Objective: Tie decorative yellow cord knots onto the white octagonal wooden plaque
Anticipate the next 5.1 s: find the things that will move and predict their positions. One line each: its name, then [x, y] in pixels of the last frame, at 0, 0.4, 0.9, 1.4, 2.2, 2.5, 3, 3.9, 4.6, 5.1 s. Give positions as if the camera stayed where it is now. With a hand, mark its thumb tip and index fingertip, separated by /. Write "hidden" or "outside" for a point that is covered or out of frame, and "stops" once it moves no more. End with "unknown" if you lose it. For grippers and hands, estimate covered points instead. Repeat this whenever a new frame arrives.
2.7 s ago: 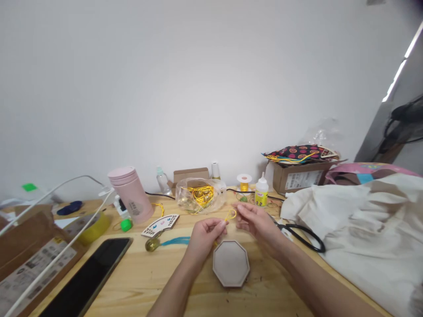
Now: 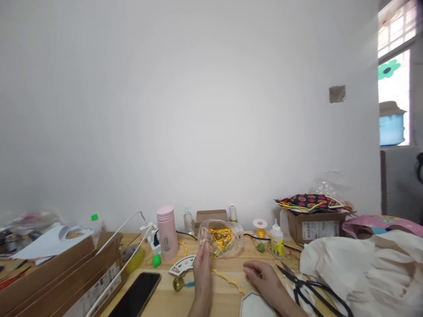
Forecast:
white octagonal wooden plaque: [256, 308] [256, 308] [256, 308] outside [263, 307] outside stops
knotted yellow cord: [229, 281] [229, 281] [229, 281] [236, 282] [243, 279] [240, 279] stops
right hand: [246, 268]/[242, 267] [247, 269]/[243, 274] [249, 270]/[252, 284] [246, 288]/[244, 283] [251, 276]/[247, 276] [247, 275]/[242, 273] [242, 279]/[237, 282] [244, 286]/[241, 279] [250, 260]/[247, 260] [265, 247]/[276, 264]

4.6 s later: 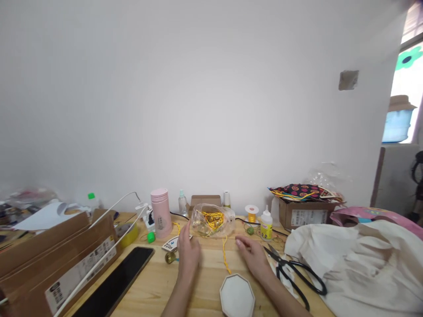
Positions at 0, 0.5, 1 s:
white octagonal wooden plaque: [237, 297] [237, 297] [232, 255]
knotted yellow cord: [225, 255] [225, 255] [225, 236]
left hand: [195, 238]/[194, 221] [240, 276]/[237, 246] [231, 271]/[225, 238]
right hand: [237, 241]/[235, 241] [253, 230]/[262, 246] [244, 234]/[253, 250]

